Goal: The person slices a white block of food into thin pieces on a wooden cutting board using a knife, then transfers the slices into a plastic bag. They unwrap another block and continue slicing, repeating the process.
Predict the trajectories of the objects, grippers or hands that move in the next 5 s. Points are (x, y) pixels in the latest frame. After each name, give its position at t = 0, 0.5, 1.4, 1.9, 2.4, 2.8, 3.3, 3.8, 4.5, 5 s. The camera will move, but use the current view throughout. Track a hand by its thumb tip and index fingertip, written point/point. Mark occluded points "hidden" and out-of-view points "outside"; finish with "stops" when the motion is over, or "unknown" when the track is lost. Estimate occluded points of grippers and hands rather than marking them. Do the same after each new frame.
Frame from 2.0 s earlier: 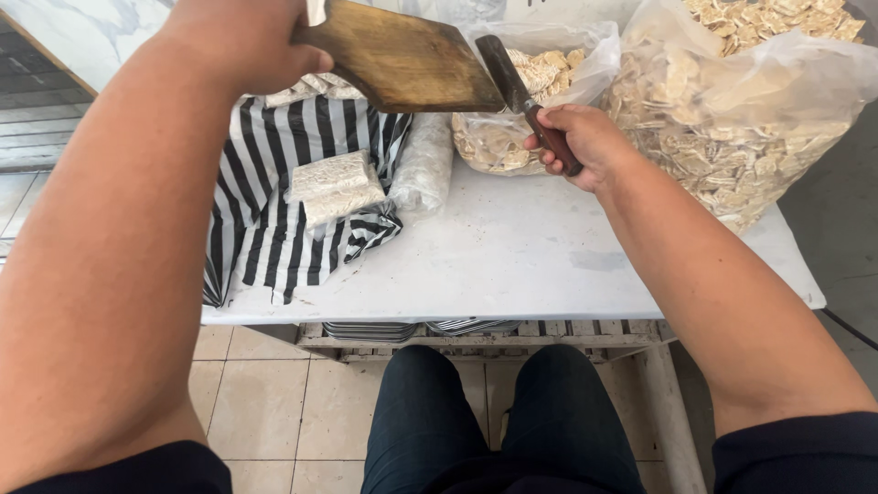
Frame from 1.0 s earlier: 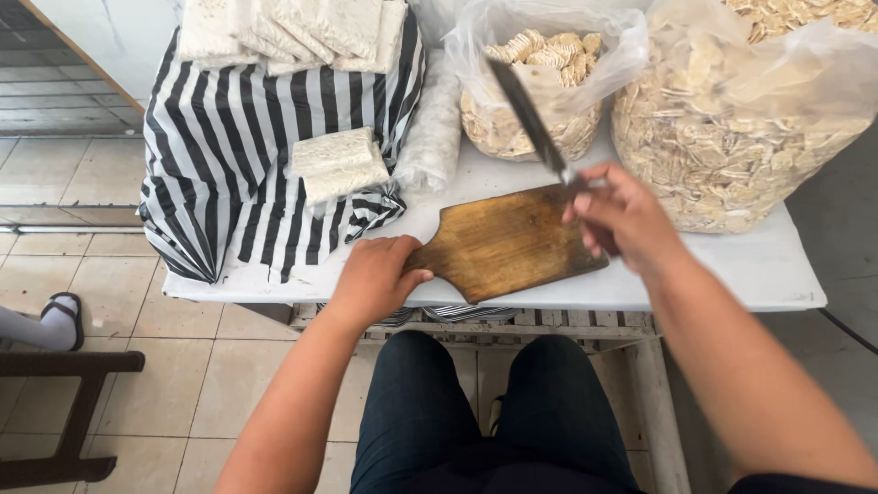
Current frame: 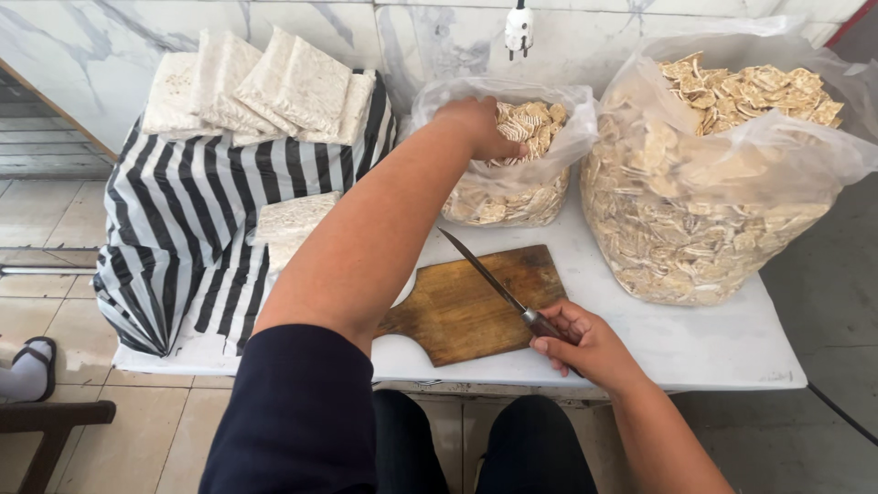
knife with wooden handle: (514, 302) (515, 301) (523, 302) (525, 300) (526, 300) stops
left hand: (519, 155)/(488, 107) (525, 160)/(532, 130) (468, 160)/(471, 141) (481, 164)/(513, 115) (509, 123)/(503, 98) (534, 152)/(530, 123) (525, 159)/(529, 115) (512, 134)/(508, 106) (506, 130)/(503, 121) (494, 174)/(489, 167)

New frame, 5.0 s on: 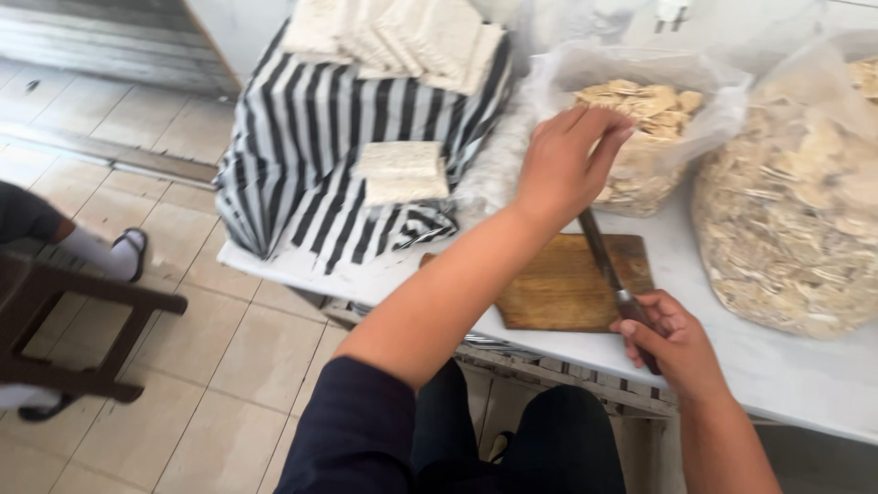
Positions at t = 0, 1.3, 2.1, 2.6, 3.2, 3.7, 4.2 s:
knife with wooden handle: (613, 279) (623, 280) (570, 308) (566, 306) (565, 307) (557, 292) (534, 259)
white tempeh block: (406, 187) (523, 268) (530, 271) (529, 270) (534, 269) (534, 264) (527, 262)
left hand: (621, 138)/(617, 130) (501, 260)/(501, 227) (536, 308)/(527, 266) (538, 311)/(527, 266) (543, 318)/(531, 267) stops
right hand: (627, 323)/(626, 303) (625, 326)/(632, 310) (591, 364)/(591, 323) (588, 362)/(586, 323) (584, 363)/(585, 321) (574, 336)/(578, 302) (553, 300)/(556, 269)

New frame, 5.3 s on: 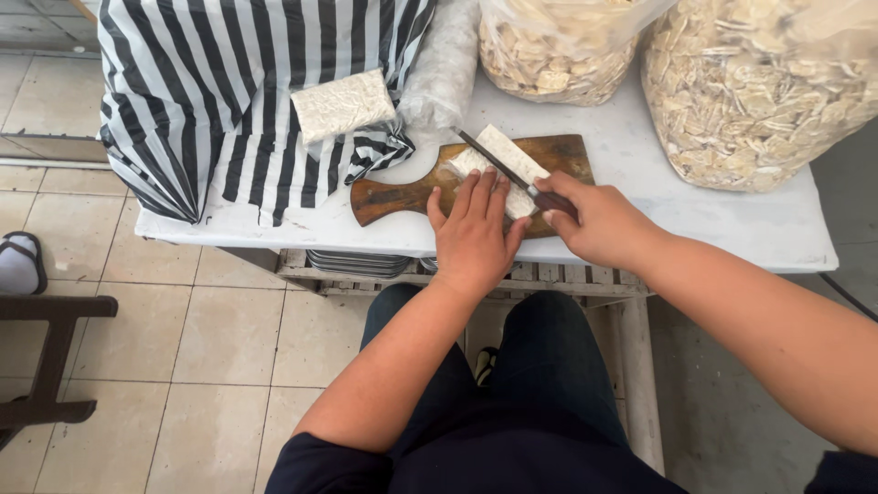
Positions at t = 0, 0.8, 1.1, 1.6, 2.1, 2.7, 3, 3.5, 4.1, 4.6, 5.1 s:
knife with wooden handle: (519, 180) (552, 208) (535, 193) (553, 206) (535, 187) (679, 248) (579, 153) (606, 92) (623, 94) (633, 99) (674, 91)
white tempeh block: (501, 170) (507, 166) (504, 165) (504, 165) (506, 165) (514, 169) (526, 182) (554, 170) (553, 166) (558, 169) (575, 187)
white tempeh half piece: hidden hidden hidden hidden hidden hidden hidden hidden (528, 162) (531, 165) (554, 162)
left hand: (524, 220)/(503, 178) (523, 215)/(502, 174) (524, 216)/(502, 174) (523, 213)/(501, 173) (524, 211)/(500, 173) (520, 199)/(477, 154) (521, 198)/(486, 135) (530, 157)/(527, 129) (532, 148)/(539, 141) (526, 153)/(535, 143) (568, 165)/(565, 160)
right hand: (549, 217)/(539, 183) (581, 248)/(571, 210) (562, 231)/(554, 200) (582, 238)/(579, 221) (561, 210)/(567, 200) (706, 280)/(709, 277) (590, 213)/(603, 199) (563, 180)/(581, 153) (562, 171)/(586, 154) (570, 170)/(594, 158) (600, 146)/(626, 141)

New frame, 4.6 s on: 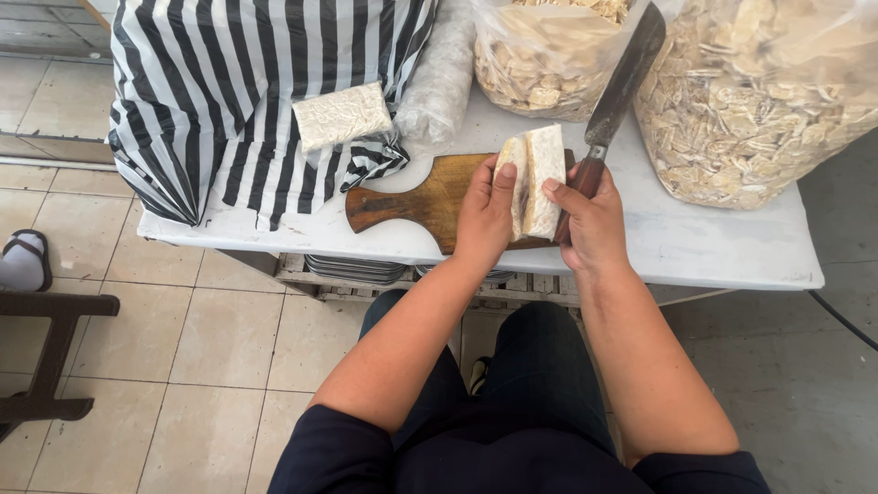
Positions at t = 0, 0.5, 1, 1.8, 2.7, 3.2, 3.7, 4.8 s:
knife with wooden handle: (608, 117) (645, 110) (652, 109) (709, 112) (641, 99) (654, 90) (674, 116) (628, 92)
white tempeh block: (539, 182) (556, 200) (561, 201) (593, 199) (547, 221) (554, 214) (559, 188) (538, 200)
white tempeh half piece: (512, 178) (538, 173) (517, 174) (521, 156) (525, 176) stops
clear plastic wrapper: hidden hidden (544, 171) (556, 200) (549, 187) (546, 190) (556, 185) (542, 203)
left hand: (508, 167)/(518, 157) (548, 179)/(547, 173) (511, 160)/(527, 153) (523, 147)/(498, 117) (525, 187)/(542, 158) (545, 176)/(541, 168) (569, 215)/(548, 169) (546, 207)/(548, 183)
right hand: (550, 183)/(573, 172) (578, 161)/(603, 156) (583, 160)/(609, 156) (620, 165)/(651, 162) (569, 137)/(583, 142) (579, 154)/(598, 150) (582, 170)/(611, 166) (567, 176)/(592, 162)

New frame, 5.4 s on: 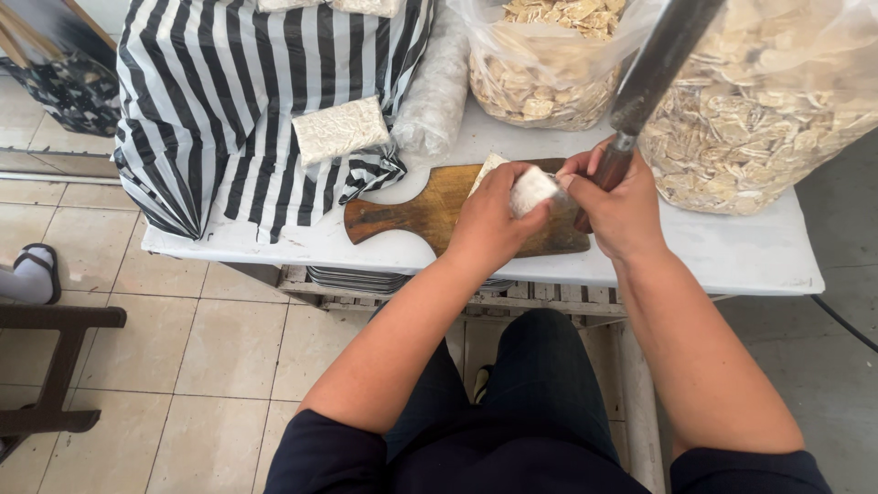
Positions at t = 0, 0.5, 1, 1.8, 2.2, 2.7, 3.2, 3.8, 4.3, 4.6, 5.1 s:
knife with wooden handle: (642, 99) (659, 108) (735, 172) (683, 183) (687, 182) (685, 181) (689, 178) (635, 157) (546, 129) (426, 78) (442, 53)
white tempeh block: (534, 192) (509, 207) (490, 172) (535, 200) (535, 200) (535, 200) (546, 197) (505, 225) stops
white tempeh half piece: (486, 174) (486, 174) (486, 174) (502, 180) (494, 181) (517, 183) (534, 176) (486, 201) stops
clear plastic wrapper: (556, 196) (548, 196) (573, 255) (563, 275) (563, 273) (562, 273) (565, 271) (543, 234) (372, 169) (399, 158) (413, 129)
left hand: (546, 206)/(527, 170) (504, 173)/(510, 170) (481, 133)/(470, 115) (492, 221)/(486, 177) (474, 188)/(477, 155) (509, 190)/(508, 162) (543, 229)/(533, 160) (534, 248)/(535, 204) (377, 174)/(366, 157) (406, 170)/(377, 150) (412, 138)/(387, 98)
right hand: (567, 180)/(594, 166) (575, 186)/(604, 174) (637, 241)/(665, 231) (612, 253)/(634, 246) (613, 252)/(636, 244) (611, 251)/(635, 243) (612, 250)/(637, 242) (546, 234)/(571, 223) (495, 222)/(508, 214) (421, 159)/(438, 131) (426, 141)/(440, 126)

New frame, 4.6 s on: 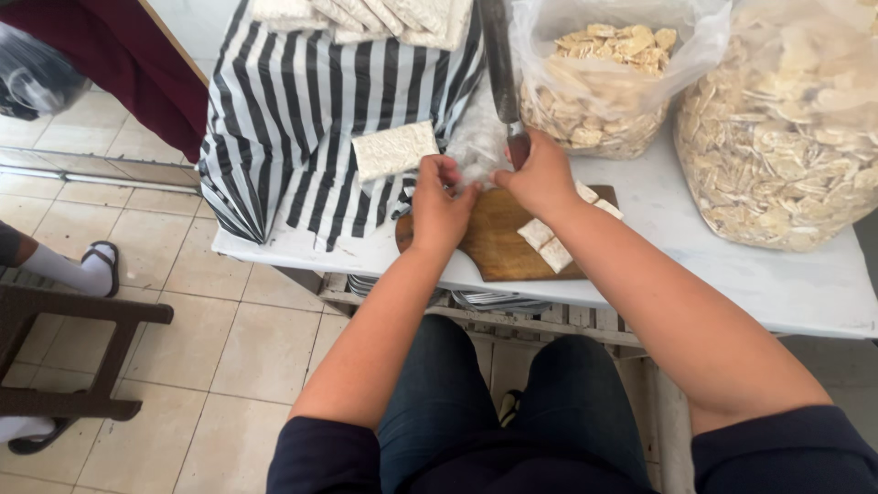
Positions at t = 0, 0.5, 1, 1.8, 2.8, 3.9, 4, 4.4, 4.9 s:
knife with wooden handle: (508, 99) (525, 77) (536, 74) (536, 91) (641, 225) (597, 268) stops
white tempeh block: (565, 247) (565, 247) (565, 247) (565, 247) (580, 227) (535, 247) (535, 247) (539, 244) (552, 238)
white tempeh half piece: (545, 226) (545, 226) (545, 226) (545, 226) (565, 202) (530, 221) (529, 220) (533, 218) (548, 213)
clear plastic wrapper: (473, 172) (489, 146) (497, 140) hidden hidden hidden hidden hidden hidden
left hand: (478, 183)/(453, 163) (487, 153)/(471, 115) (491, 133)/(490, 120) (504, 126)/(506, 125) (581, 264)/(550, 202) (526, 271)/(513, 208) (526, 273)/(510, 207) (534, 269)/(513, 201) (563, 257)/(544, 201)
right hand: (494, 174)/(513, 149) (500, 157)/(515, 144) (506, 158)/(524, 141) (507, 172)/(522, 158) (656, 277)/(661, 261) (608, 320)/(612, 293) (608, 318)/(612, 291) (613, 317)/(618, 289) (622, 316)/(625, 292)

